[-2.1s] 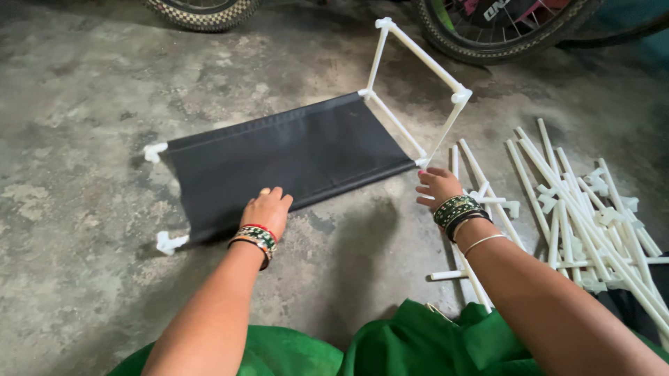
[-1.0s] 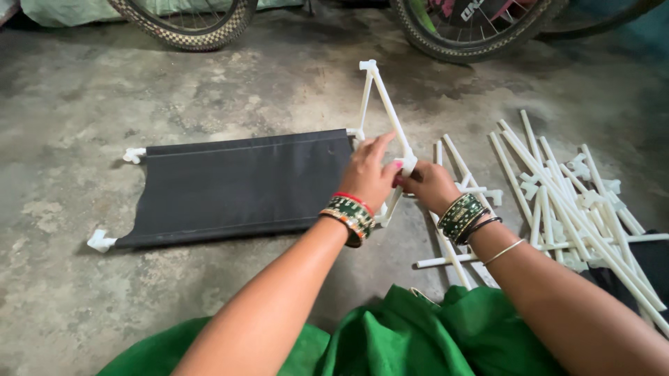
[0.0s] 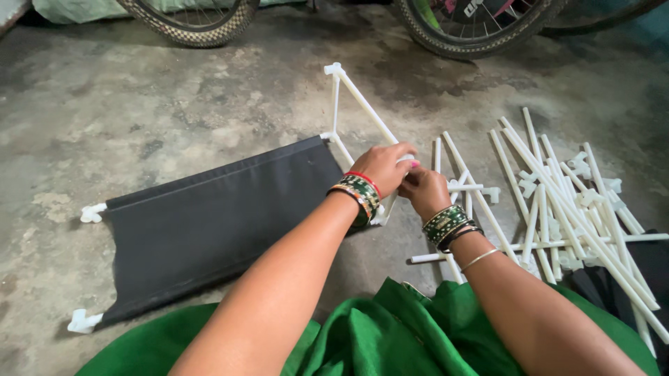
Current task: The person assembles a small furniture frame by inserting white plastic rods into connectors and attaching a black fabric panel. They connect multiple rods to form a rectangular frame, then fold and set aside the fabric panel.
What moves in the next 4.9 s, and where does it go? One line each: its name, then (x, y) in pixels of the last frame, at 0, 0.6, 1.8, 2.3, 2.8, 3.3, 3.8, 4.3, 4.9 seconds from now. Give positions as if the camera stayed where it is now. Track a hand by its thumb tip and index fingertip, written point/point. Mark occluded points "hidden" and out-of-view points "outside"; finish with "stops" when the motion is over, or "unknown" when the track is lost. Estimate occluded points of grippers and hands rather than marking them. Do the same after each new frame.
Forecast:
black fabric panel on white rod frame: (230, 225) (228, 223) (284, 233) (284, 231) (280, 226) (283, 231) (281, 235) (241, 223) (246, 228)
white plastic rod: (371, 113) (372, 111) (376, 104) (371, 106) (373, 104) (372, 104) (373, 105) (375, 110) (377, 130)
white plastic corner connector: (408, 160) (405, 173) (430, 158) (427, 155) (428, 147) (431, 149) (433, 149) (436, 149) (444, 167)
white plastic corner connector: (333, 70) (341, 72) (331, 72) (320, 76) (321, 74) (321, 74) (320, 74) (319, 74) (326, 81)
left hand: (413, 160)/(410, 149) (393, 144)/(404, 135) (422, 129)/(409, 136) (411, 140)/(400, 130) (415, 138)/(412, 123) (417, 138)/(411, 128) (414, 137)/(410, 130) (434, 159)/(453, 145) (443, 180)/(431, 162)
right hand: (396, 183)/(397, 177) (408, 148)/(397, 158) (419, 142)/(420, 160) (424, 134)/(420, 157) (435, 127)/(429, 155) (435, 128)/(427, 154) (439, 128)/(430, 157) (434, 169)/(426, 161) (422, 181)/(421, 178)

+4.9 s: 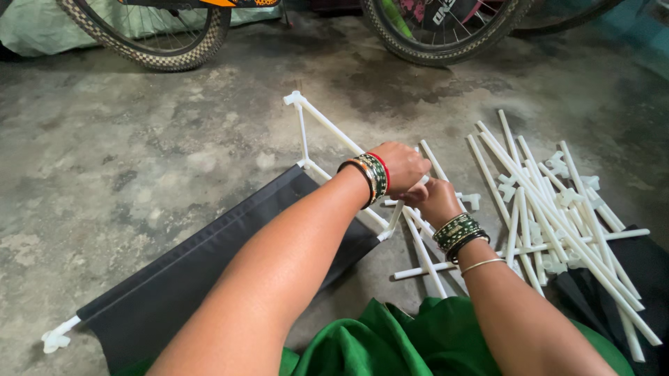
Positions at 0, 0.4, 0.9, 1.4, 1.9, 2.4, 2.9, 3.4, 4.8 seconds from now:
black fabric panel on white rod frame: (222, 261) (211, 251) (219, 263) (207, 255) (207, 261) (212, 261) (212, 259) (204, 253) (210, 255)
white plastic rod: (352, 145) (352, 143) (348, 143) (349, 139) (343, 143) (341, 145) (344, 140) stops
left hand: (424, 194)/(410, 175) (417, 191)/(433, 185) (423, 183)/(420, 175) (412, 179)/(415, 177) (414, 185)/(414, 163) (409, 172)/(398, 170) (412, 179)/(405, 169) (416, 180)/(416, 175) (419, 177)/(408, 159)

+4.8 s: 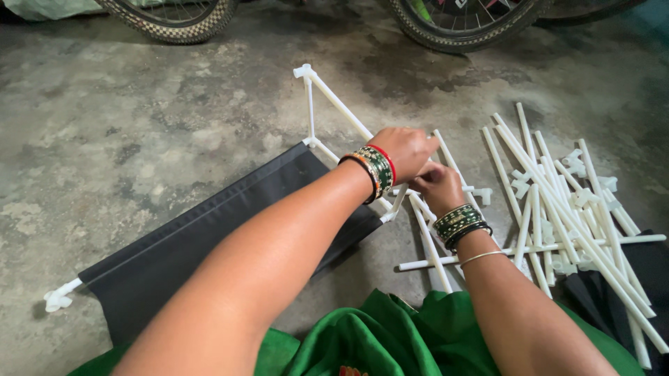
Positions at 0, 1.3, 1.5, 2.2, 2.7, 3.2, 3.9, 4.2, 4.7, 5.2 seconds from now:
black fabric panel on white rod frame: (217, 235) (217, 233) (212, 229) (216, 230) (209, 231) (217, 229) (226, 245) (226, 244) (229, 206) (264, 127)
white plastic rod: (355, 123) (353, 120) (355, 122) (354, 121) (352, 122) (351, 118) (348, 123) (348, 119) (351, 105) (332, 119)
white plastic corner connector: hidden hidden (423, 147) hidden hidden (414, 143) (467, 162) (453, 187) hidden hidden
white plastic corner connector: (304, 72) (301, 70) (303, 72) (303, 71) (298, 72) (301, 69) (300, 76) (302, 72) (336, 61) (397, 93)
left hand: (435, 169)/(425, 150) (433, 153)/(418, 138) (410, 164)/(426, 155) (432, 164)/(423, 147) (415, 170)/(425, 161) (425, 147)/(419, 122) (424, 154)/(413, 121) (401, 151)/(387, 124) (367, 138)/(357, 104) (293, 127)/(313, 120)
right hand: (411, 178)/(412, 174) (401, 176)/(400, 171) (403, 178)/(403, 177) (407, 177)/(409, 174) (402, 178)/(406, 176) (403, 173)/(400, 170) (455, 164)/(478, 158) (457, 182)/(487, 175) (402, 165)/(388, 177) (443, 140)/(438, 133)

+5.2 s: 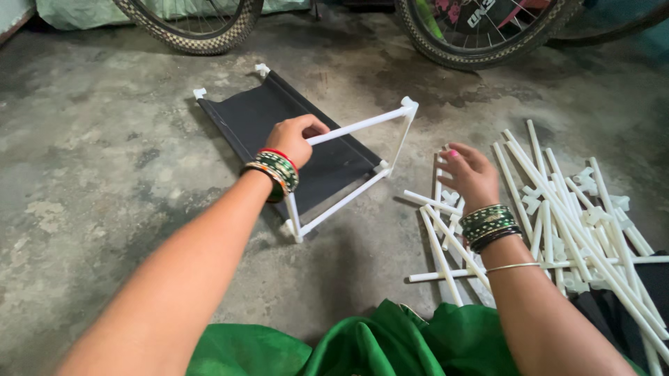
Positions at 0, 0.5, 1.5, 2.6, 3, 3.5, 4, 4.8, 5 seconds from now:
black fabric panel on white rod frame: (280, 136) (276, 133) (297, 145) (299, 143) (297, 147) stops
white plastic rod: (345, 129) (337, 141) (328, 151) (309, 186) (301, 192) stops
white plastic corner connector: (409, 107) (404, 111) (415, 159) (416, 156) (412, 150) (415, 157) (418, 163) (406, 168) (403, 169)
left hand: (307, 136)/(326, 130) (364, 147)/(365, 124) (363, 153)/(355, 145) (352, 173)/(351, 161) (409, 171)/(429, 152) (417, 164)/(402, 159) (425, 170)/(408, 157) (420, 158)/(408, 138) (405, 172)/(418, 164)
right hand: (452, 153)/(448, 146) (431, 158)/(437, 141) (406, 165)/(405, 152) (413, 169)/(416, 144) (403, 182)/(406, 178) (399, 184)/(399, 181) (399, 186)/(399, 184) (397, 184)/(393, 179) (399, 183)/(397, 177)

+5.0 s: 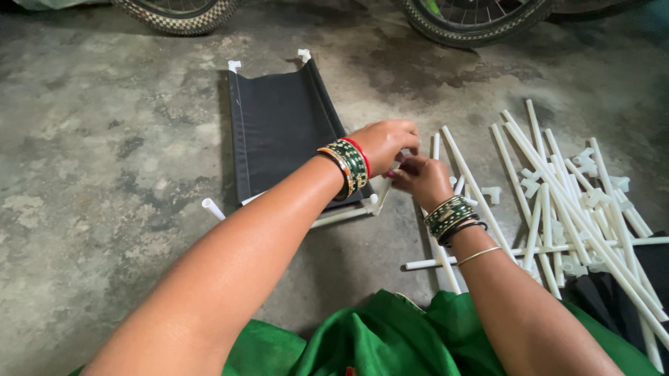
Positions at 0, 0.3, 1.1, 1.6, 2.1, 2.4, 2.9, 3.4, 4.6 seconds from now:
white plastic corner connector: (401, 156) (406, 154) (419, 149) (411, 142) (407, 143) (408, 149) (409, 158) hidden (406, 145)
left hand: (403, 159)/(417, 149) (419, 149)/(406, 136) (423, 165)/(425, 139) (420, 149)/(402, 127) (413, 150)/(402, 135) (404, 159)/(411, 146) (404, 164)/(416, 153) (420, 148)/(411, 131) (420, 154)/(405, 133)

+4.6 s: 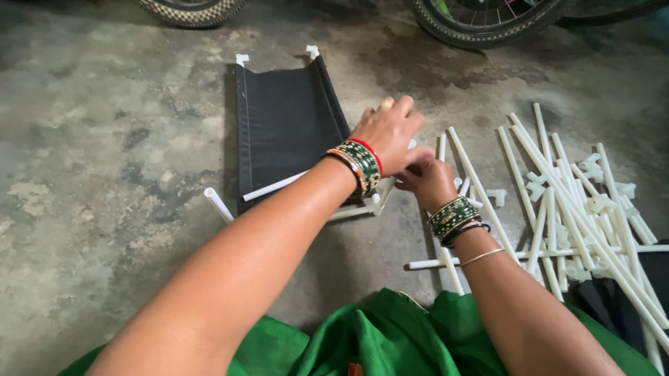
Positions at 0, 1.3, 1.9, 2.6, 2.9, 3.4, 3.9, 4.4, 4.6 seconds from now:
white plastic rod: (293, 180) (293, 180) (293, 180) (293, 180) (293, 180) (301, 178) (336, 135) (453, 160) (482, 165)
white plastic corner connector: (412, 144) (417, 148) (377, 122) (457, 182) (455, 181) hidden hidden hidden hidden
left hand: (426, 154)/(411, 132) (406, 159)/(437, 138) (382, 116)/(373, 112) (446, 197)/(458, 179) (431, 186)/(451, 169) (305, 181)/(304, 157) (302, 167)/(309, 159) (433, 161)/(440, 159) (409, 154)/(436, 121)
right hand: (397, 169)/(394, 165) (396, 168)/(394, 165) (398, 165)/(398, 145) (446, 179)/(448, 172) (445, 174)/(453, 169) (348, 207)/(342, 185) (357, 191)/(351, 154) (507, 154)/(526, 140) (523, 183)/(534, 181)

